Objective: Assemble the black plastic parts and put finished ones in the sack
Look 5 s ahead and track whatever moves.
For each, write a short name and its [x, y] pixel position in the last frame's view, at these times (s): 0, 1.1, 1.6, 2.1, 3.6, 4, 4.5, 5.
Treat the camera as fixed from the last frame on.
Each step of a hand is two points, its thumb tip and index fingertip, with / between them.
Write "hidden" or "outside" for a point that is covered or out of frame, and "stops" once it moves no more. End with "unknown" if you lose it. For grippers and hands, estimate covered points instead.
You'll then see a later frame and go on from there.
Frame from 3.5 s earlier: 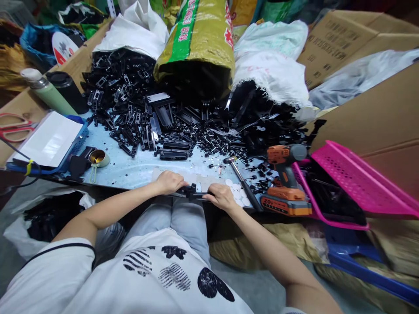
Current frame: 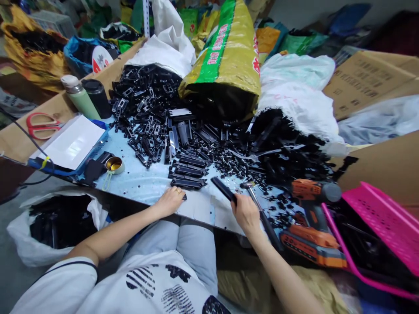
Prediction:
black plastic channel piece: [224, 190] [208, 204] [198, 207] [199, 201] hidden [198, 204] [193, 202] [192, 204]
short black slotted bracket: [182, 196] [202, 202] [189, 192] hidden hidden [183, 211] [180, 208] [182, 212]
long black plastic arm: hidden hidden hidden [276, 126] [220, 216] [220, 216] [219, 214] [226, 224]
left hand: [182, 201]/[183, 198] [199, 204]/[204, 192] [187, 196]/[192, 184] [191, 199]/[199, 196] [228, 197]/[230, 193] [205, 185]/[207, 185] [173, 194]/[175, 197] [179, 200]/[183, 194]
right hand: [229, 201]/[228, 194] [204, 207]/[204, 190] [204, 187]/[201, 176] [266, 133]/[272, 131] [237, 196]/[236, 195] [241, 174]/[240, 174] [210, 201]/[209, 201] [208, 209]/[206, 208]

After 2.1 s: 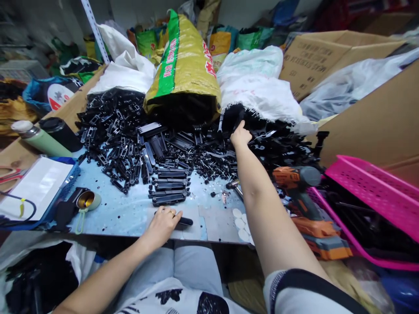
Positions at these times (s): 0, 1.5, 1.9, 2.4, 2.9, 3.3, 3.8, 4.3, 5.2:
black plastic channel piece: [180, 220] hidden [178, 224] [173, 223] [173, 225] [166, 228] hidden hidden [180, 224]
short black slotted bracket: hidden hidden [163, 237] [160, 233] [162, 236] [158, 228] hidden hidden hidden
long black plastic arm: [238, 122] [206, 230] [206, 230] [202, 230] [208, 242] [213, 252] [213, 252] [213, 252] [203, 233]
left hand: [173, 219]/[181, 213] [211, 206]/[213, 200] [181, 201]/[184, 200] [149, 220]/[154, 221] [158, 225]/[162, 215] [157, 228]/[153, 216] [165, 234]/[162, 238] [163, 236]/[160, 237] [175, 231]/[178, 221]
right hand: [232, 131]/[238, 127] [219, 202]/[220, 201] [220, 177]/[220, 176] [191, 217]/[191, 216] [190, 227]/[190, 225] [157, 234]/[152, 217] [156, 231]/[153, 217] [157, 235]/[155, 220] [197, 237]/[195, 217]

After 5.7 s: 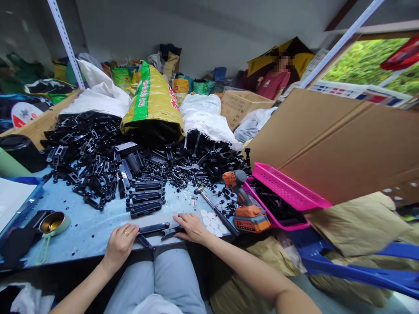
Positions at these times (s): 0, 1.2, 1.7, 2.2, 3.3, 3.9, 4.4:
black plastic channel piece: [153, 229] [152, 229] [152, 229] [152, 229] [154, 290] [150, 224] [148, 221]
short black slotted bracket: [145, 242] [142, 239] [142, 239] hidden [150, 294] hidden hidden
long black plastic arm: [178, 230] [180, 228] [180, 228] [180, 228] [182, 290] [162, 222] [162, 222]

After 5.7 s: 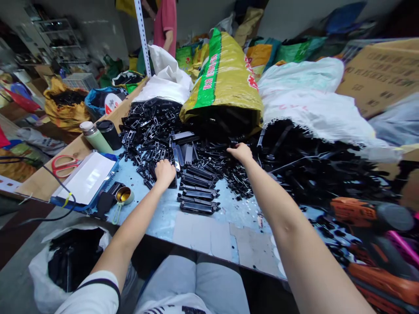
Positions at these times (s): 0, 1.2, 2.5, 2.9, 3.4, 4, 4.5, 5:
black plastic channel piece: hidden [225, 228] [220, 225] [218, 228] [218, 244] [204, 229] [199, 232] [196, 233]
short black slotted bracket: [170, 181] hidden [212, 224] [212, 222] hidden hidden hidden hidden
long black plastic arm: hidden hidden hidden hidden hidden [250, 172] [225, 248] [227, 247]
left hand: [174, 166]/[170, 165] [205, 226]/[202, 231] [212, 231]/[217, 215] [213, 227]/[219, 217] [209, 240]/[220, 237] [200, 231]/[205, 223] [222, 258]/[217, 232] [215, 250]/[213, 231]
right hand: [228, 150]/[235, 147] [224, 238]/[217, 223] [220, 235]/[219, 210] [217, 234]/[220, 212] [248, 169]/[248, 164] [250, 174]/[248, 174] [230, 257]/[232, 249] [231, 253]/[236, 247]

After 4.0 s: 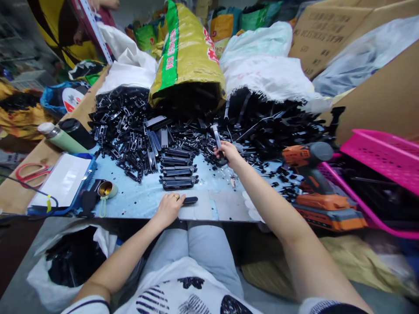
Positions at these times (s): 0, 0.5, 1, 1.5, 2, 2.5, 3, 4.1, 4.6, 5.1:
black plastic channel piece: [187, 201] [182, 204] [179, 205] [197, 199] stops
long black plastic arm: [218, 142] [207, 211] [205, 209] [222, 206] [225, 206] [225, 206] [222, 206] [228, 208] [225, 207] [222, 204]
left hand: [183, 203]/[187, 195] [202, 219]/[197, 200] [196, 214]/[193, 199] [219, 175]/[221, 171] [212, 175]/[213, 177] [171, 186]/[172, 187] [179, 193]/[178, 195] [189, 209]/[186, 212] [208, 214]/[204, 198] [210, 212]/[205, 198]
right hand: [218, 143]/[217, 144] [209, 216]/[212, 210] [207, 211]/[211, 207] [225, 200]/[224, 197] [221, 165]/[224, 163] [214, 185]/[212, 184] [213, 197]/[214, 199] [183, 204]/[177, 194] [215, 209]/[212, 194] [217, 210]/[211, 197]

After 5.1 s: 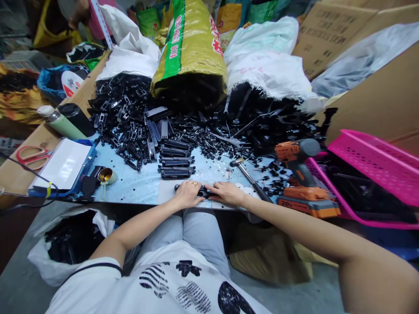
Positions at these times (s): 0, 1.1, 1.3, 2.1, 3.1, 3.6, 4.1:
orange cordless drill: [301, 177] [301, 177] [301, 177] [301, 177] [301, 177] [250, 153] [199, 130]
black plastic channel piece: [192, 189] [186, 241] [178, 201] [188, 216] [174, 191] stops
long black plastic arm: [216, 194] [204, 245] [192, 205] [201, 220] hidden hidden hidden
left hand: [205, 199]/[201, 187] [181, 220]/[176, 228] [177, 194]/[168, 199] [180, 215]/[170, 210] [188, 157]/[178, 149] [197, 162]/[186, 151] [200, 166]/[188, 152]
right hand: [211, 198]/[206, 187] [208, 228]/[207, 234] [192, 203]/[201, 204] [207, 229]/[212, 216] unknown

